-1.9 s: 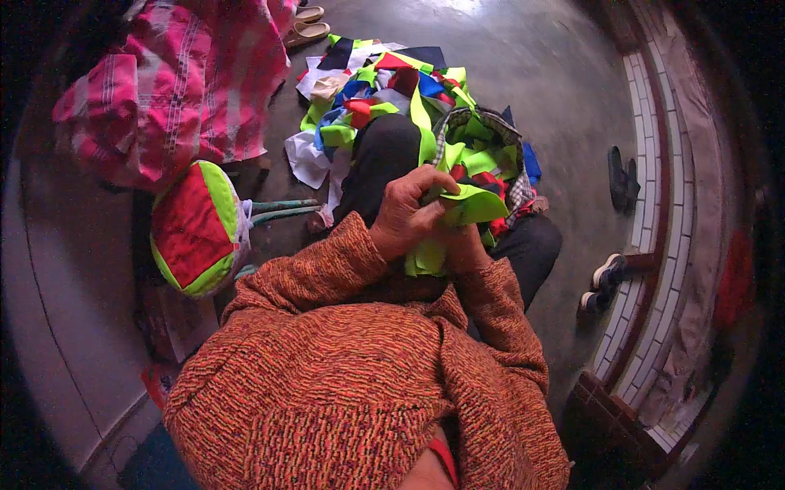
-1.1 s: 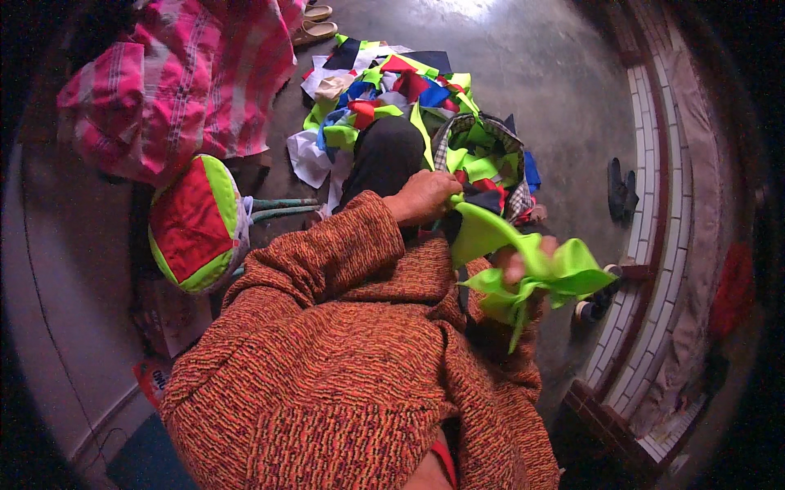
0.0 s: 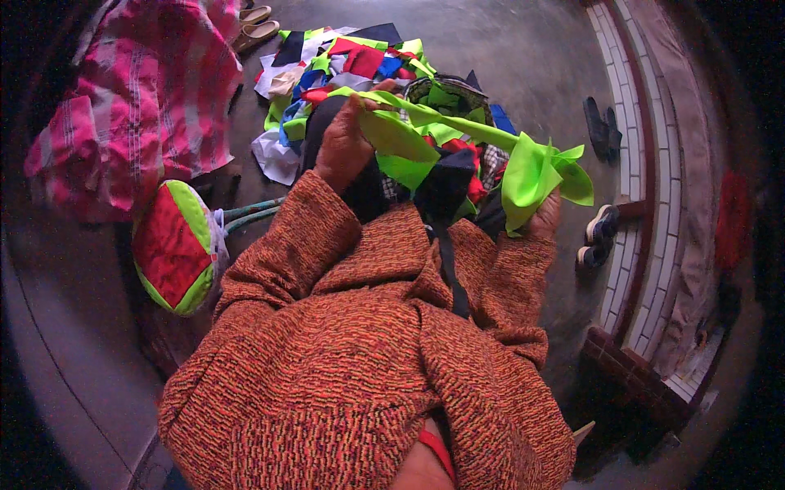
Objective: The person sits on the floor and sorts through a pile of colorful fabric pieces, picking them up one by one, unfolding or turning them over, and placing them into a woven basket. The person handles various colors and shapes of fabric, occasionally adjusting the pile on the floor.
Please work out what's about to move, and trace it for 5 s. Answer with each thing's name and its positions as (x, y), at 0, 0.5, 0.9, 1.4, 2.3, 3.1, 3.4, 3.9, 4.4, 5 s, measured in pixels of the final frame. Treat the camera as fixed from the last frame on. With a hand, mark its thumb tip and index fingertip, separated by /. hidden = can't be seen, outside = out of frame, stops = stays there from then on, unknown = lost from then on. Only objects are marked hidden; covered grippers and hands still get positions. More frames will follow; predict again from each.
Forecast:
neon green fabric scraps: (537, 175) (513, 158) (501, 152) (494, 143) (455, 124) (447, 127) stops
neon green fabric piece: (397, 142) (405, 134) (411, 132) (413, 131) (419, 139) (489, 141) (497, 155) (447, 183) (448, 175) (439, 189)
left hand: (352, 93)/(380, 100) (362, 100)/(389, 102) (367, 101)/(389, 108) (374, 105)/(396, 110) (405, 123)/(423, 127) (422, 131)/(431, 131) (419, 130)/(427, 130) (407, 118)/(418, 119) (341, 103)/(375, 94) (304, 126)/(306, 128)
right hand: (555, 164)/(542, 148) (521, 162)/(533, 151) (523, 146)/(524, 140) (510, 141)/(512, 136) (455, 149)/(476, 116) (495, 140)/(494, 128) (547, 146)/(527, 131) (459, 171)/(469, 160) (431, 206)/(417, 189) (423, 234)/(415, 227)

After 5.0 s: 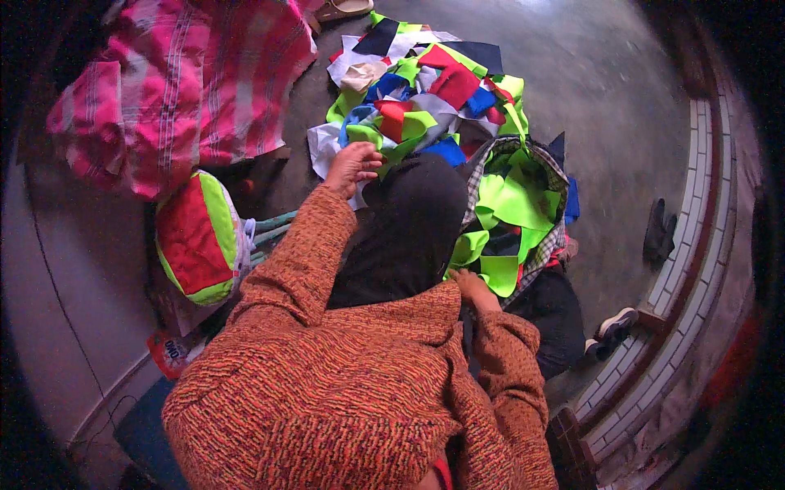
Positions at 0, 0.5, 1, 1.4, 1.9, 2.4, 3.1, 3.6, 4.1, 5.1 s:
white, blue and grey scrap bunch: hidden (415, 103) (403, 95) (368, 55) (365, 86) (419, 187) (463, 243) (491, 255) (573, 293) (505, 266)
neon green fabric strip: hidden hidden hidden (419, 94) (436, 192) (427, 295) (443, 295) (444, 310) (454, 289) (458, 273)
red oval fabric piece: hidden hidden hidden hidden (452, 151) (448, 259) (495, 245) (494, 263) (492, 281) (470, 290)
left hand: (371, 145)/(373, 146) (437, 147)/(424, 109) (389, 121)/(394, 104) (364, 70)/(358, 53) (371, 110)/(384, 96) (386, 197)/(412, 168) (445, 215)/(460, 201) (473, 238)/(488, 234) (472, 230)/(495, 228) (476, 217)/(499, 221)
right hand: (451, 285)/(447, 273) (537, 341)/(557, 321) (530, 348)/(540, 338) (530, 340)/(537, 329) (507, 310)/(534, 287) (472, 256)/(470, 232) (630, 373)/(641, 341) (510, 257)/(511, 249) (618, 310)/(610, 273) (473, 261)/(504, 241)

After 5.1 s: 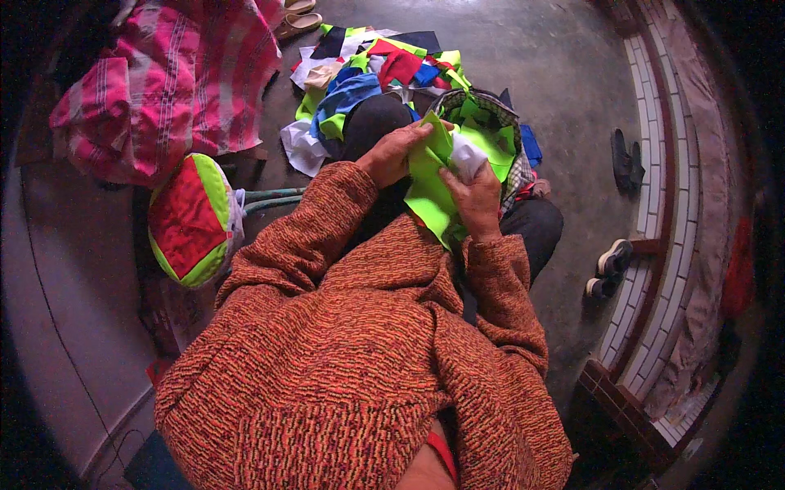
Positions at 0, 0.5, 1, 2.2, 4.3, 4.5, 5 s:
white, blue and grey scrap bunch: (467, 157) (530, 136) (523, 163) (488, 181) (540, 182) (529, 176) (480, 181)
neon green fabric strip: (432, 184) (539, 166) (498, 193) (481, 205) (497, 185) (485, 184) (456, 205)
red oval fabric piece: (445, 190) (437, 198) (437, 196) (456, 132) (446, 140) (448, 140) (463, 158)
left hand: (429, 122)/(452, 128) (418, 112)/(449, 126) (401, 106)/(439, 115) (431, 137)/(442, 140) (443, 151)/(452, 139) (443, 144)/(453, 136) (444, 172)/(457, 155)
right hand: (441, 171)/(464, 150) (586, 175)/(570, 158) (517, 169)/(528, 150) (516, 168)/(514, 155) (547, 169)/(534, 161) (515, 171)/(522, 165) (465, 172)/(469, 157)

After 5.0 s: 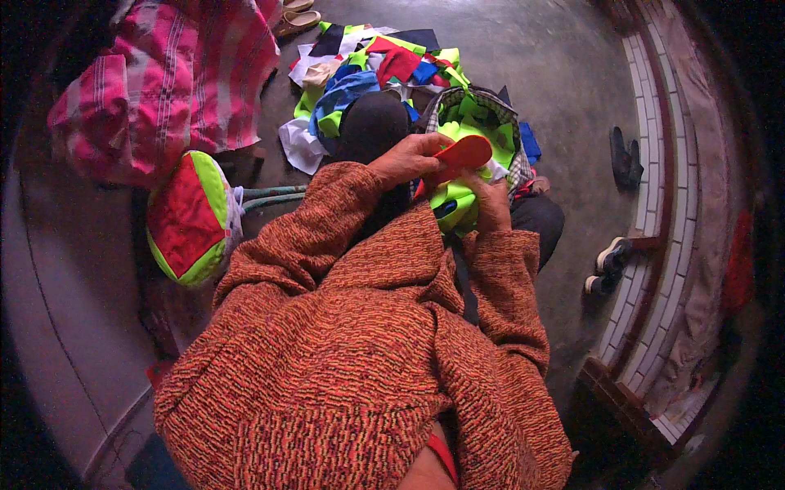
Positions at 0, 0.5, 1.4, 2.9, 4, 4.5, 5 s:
white, blue and grey scrap bunch: (478, 178) (548, 159) (473, 172) stops
neon green fabric strip: (454, 202) (540, 151) (457, 137) stops
red oval fabric piece: (461, 154) (591, 116) (478, 122) stops
left hand: (442, 169)/(455, 152) (443, 158)/(445, 138) (427, 157)/(421, 152) (444, 164)/(443, 145) (456, 83)/(458, 65) (349, 107)/(336, 95) (386, 91)/(366, 68)
right hand: (463, 168)/(467, 154) (602, 135)/(602, 128) (520, 251)/(535, 233) (517, 271)/(517, 266) (521, 267)/(520, 264) (523, 268)/(522, 266) (511, 276)/(516, 268)

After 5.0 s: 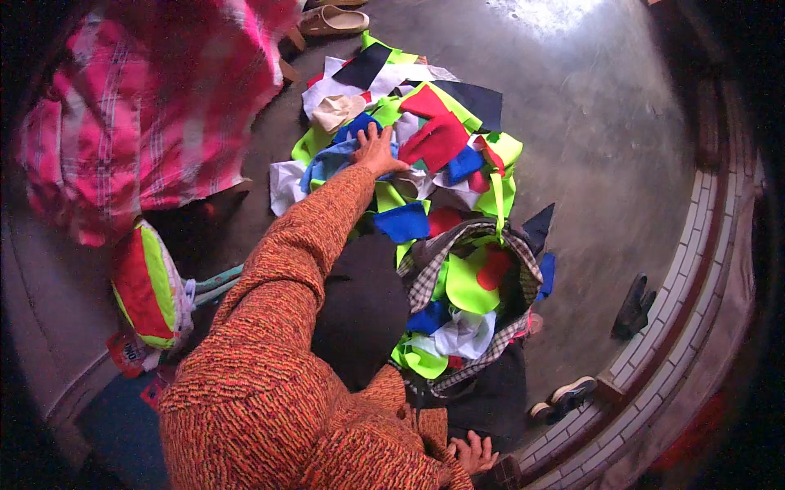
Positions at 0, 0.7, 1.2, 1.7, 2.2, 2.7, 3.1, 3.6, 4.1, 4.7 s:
mixed fabric scrap bundle: (386, 153) (367, 170) (354, 140) (325, 198) (301, 414) (322, 355) (353, 356) (346, 355) (345, 358) (336, 353)
large red fabric piece: (432, 132) (388, 150) (372, 65) (236, 109) outside (277, 415) (336, 375) (368, 354) (367, 364) (421, 391)
dark green fabric piece: hidden hidden (417, 79) (399, 235) outside (340, 477) (416, 443) (427, 469) (400, 456) (400, 456)
left hand: (404, 169)/(389, 128) (357, 161)/(354, 150) (348, 146)/(337, 133) (210, 181)/(231, 136) (141, 412)/(169, 443) (235, 405)/(259, 379) (292, 376)/(300, 362) (304, 360)/(303, 340) (310, 366)/(315, 355) (329, 392)/(318, 354)
right hand: (451, 444)/(460, 437) (467, 438)/(469, 435) (461, 425)/(462, 423) (454, 423)/(457, 422) (405, 439)/(490, 407) (421, 371)/(422, 353) (503, 398)/(517, 383) (531, 436)/(545, 431) (439, 416)/(470, 405) (486, 432)/(474, 412)

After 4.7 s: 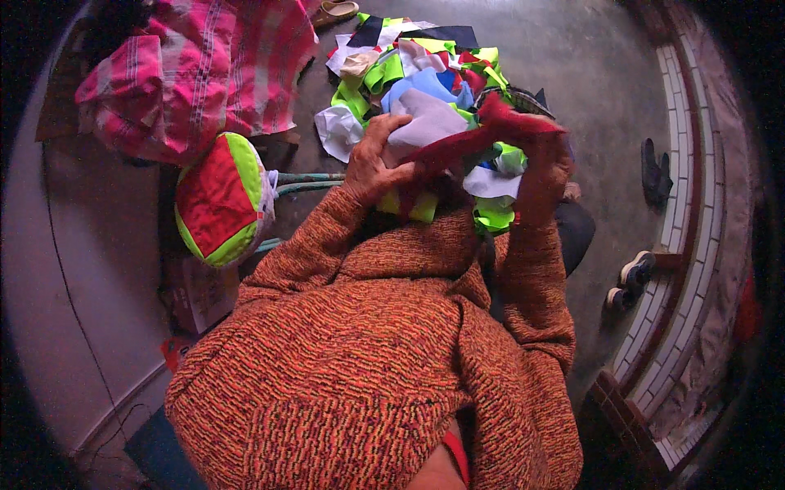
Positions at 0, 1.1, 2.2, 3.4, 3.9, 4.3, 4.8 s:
large red fabric piece: (491, 132) (519, 124) stops
pale grey fabric piece: (427, 122) (416, 128) (559, 166) (522, 167) (522, 167) hidden hidden
white fabric piece: hidden hidden (503, 166) (457, 163) (432, 156) (532, 157) (540, 161)
left hand: (419, 166)/(407, 119) (422, 176)/(386, 102) (414, 159)/(410, 134) (403, 152)/(401, 129) (409, 156)/(401, 127) unknown
right hand: (550, 133)/(531, 118) (446, 161)/(446, 131) (593, 157)/(591, 140) (575, 176)/(577, 166) (444, 174)/(452, 153) (597, 158)/(589, 150) (579, 161)/(582, 154)

